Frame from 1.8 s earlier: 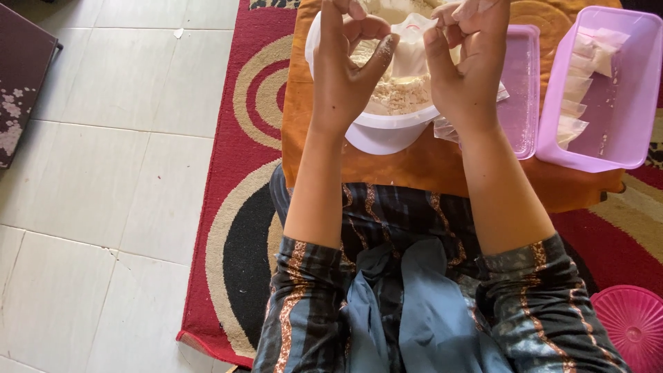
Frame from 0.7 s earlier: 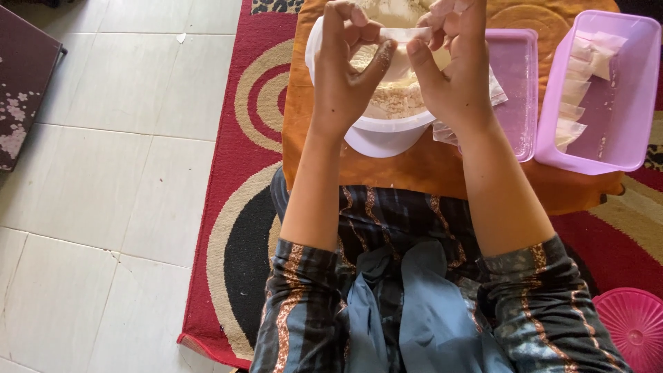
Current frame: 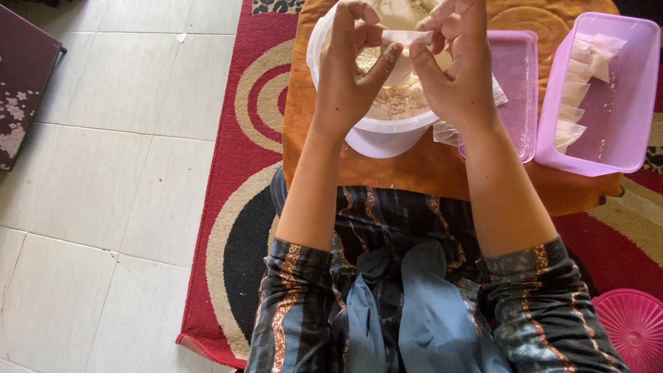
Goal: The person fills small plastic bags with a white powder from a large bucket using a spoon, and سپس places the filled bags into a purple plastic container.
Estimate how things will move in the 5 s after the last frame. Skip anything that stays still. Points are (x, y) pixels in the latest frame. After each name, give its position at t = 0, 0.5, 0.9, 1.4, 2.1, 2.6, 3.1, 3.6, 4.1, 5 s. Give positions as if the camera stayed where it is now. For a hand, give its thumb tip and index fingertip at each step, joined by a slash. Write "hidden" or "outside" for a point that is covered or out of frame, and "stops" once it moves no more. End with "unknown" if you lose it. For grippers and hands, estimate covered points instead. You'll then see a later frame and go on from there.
left hand: (399, 48)/(377, 21) (393, 51)/(371, 29) (401, 53)/(376, 26) (399, 51)/(377, 34) (401, 55)/(381, 34) (397, 53)/(380, 36) (397, 51)/(381, 38) (396, 54)/(380, 37) (394, 56)/(378, 37) (386, 42)/(367, 40)
right hand: (415, 49)/(437, 3) (418, 50)/(437, 9) (421, 47)/(437, 11) (407, 42)/(427, 18) (410, 44)/(427, 26) (410, 43)/(425, 25) (412, 44)/(427, 27) (413, 48)/(427, 27) (410, 50)/(423, 28) (421, 37)/(435, 22)

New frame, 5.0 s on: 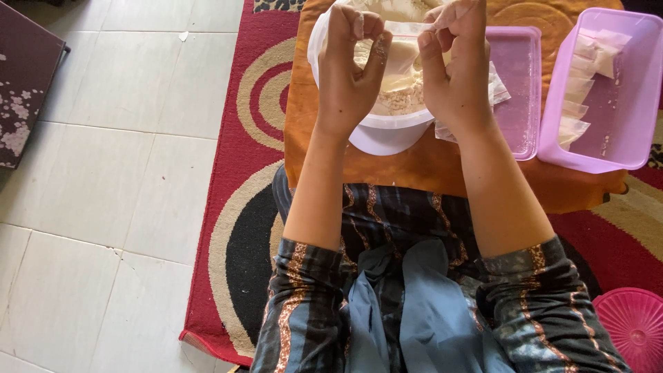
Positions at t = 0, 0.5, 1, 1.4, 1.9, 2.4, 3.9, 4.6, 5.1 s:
small powder-filled plastic bag: (403, 50) (404, 49) (400, 52) (411, 44) (409, 44) (408, 48) (459, 23) outside outside
left hand: (387, 38)/(367, 36) (382, 39)/(357, 39) (385, 43)/(360, 38) (413, 56)/(383, 22) (415, 64)/(387, 21) (419, 72)/(394, 11) (412, 57)/(392, 3) (414, 54)/(410, 25) (424, 55)/(418, 31)
right hand: (422, 33)/(436, 18) (429, 32)/outside (410, 35)/(418, 41) (427, 28)/(426, 25) (424, 30)/(424, 28) (425, 31)/(424, 31) (500, 5)/outside outside unknown

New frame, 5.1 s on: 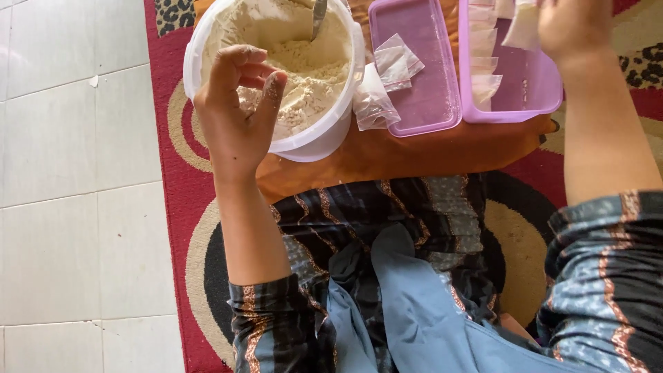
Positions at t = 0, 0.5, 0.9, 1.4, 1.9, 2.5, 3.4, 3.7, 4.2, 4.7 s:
small powder-filled plastic bag: (540, 26) (503, 24) (502, 30) (490, 40) stops
small empty zip bag with red line: (399, 59) (399, 59) (399, 59) (399, 59) (397, 63) (413, 14) (240, 79) (237, 60) (222, 70) (235, 68)
left hand: (282, 74)/(262, 55) (282, 73)/(263, 58) (283, 76)/(264, 59) (285, 76)/(265, 59) (282, 77)/(263, 63) (289, 82)/(269, 58) (245, 37)/outside (239, 43)/(225, 34) (213, 42)/(214, 39) (220, 40)/(221, 31)

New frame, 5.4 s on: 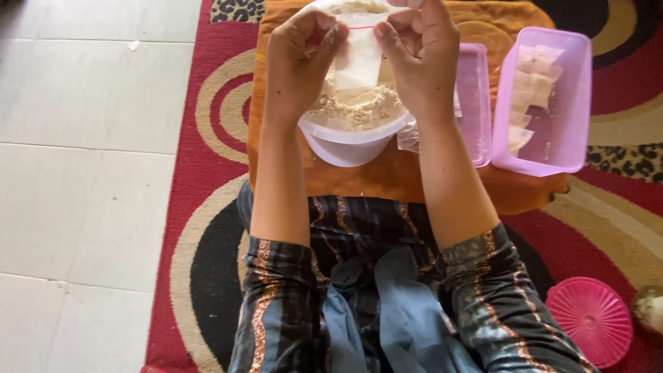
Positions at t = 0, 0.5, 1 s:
right hand: (374, 27)/outside (368, 30)/outside (363, 41)/(368, 35)

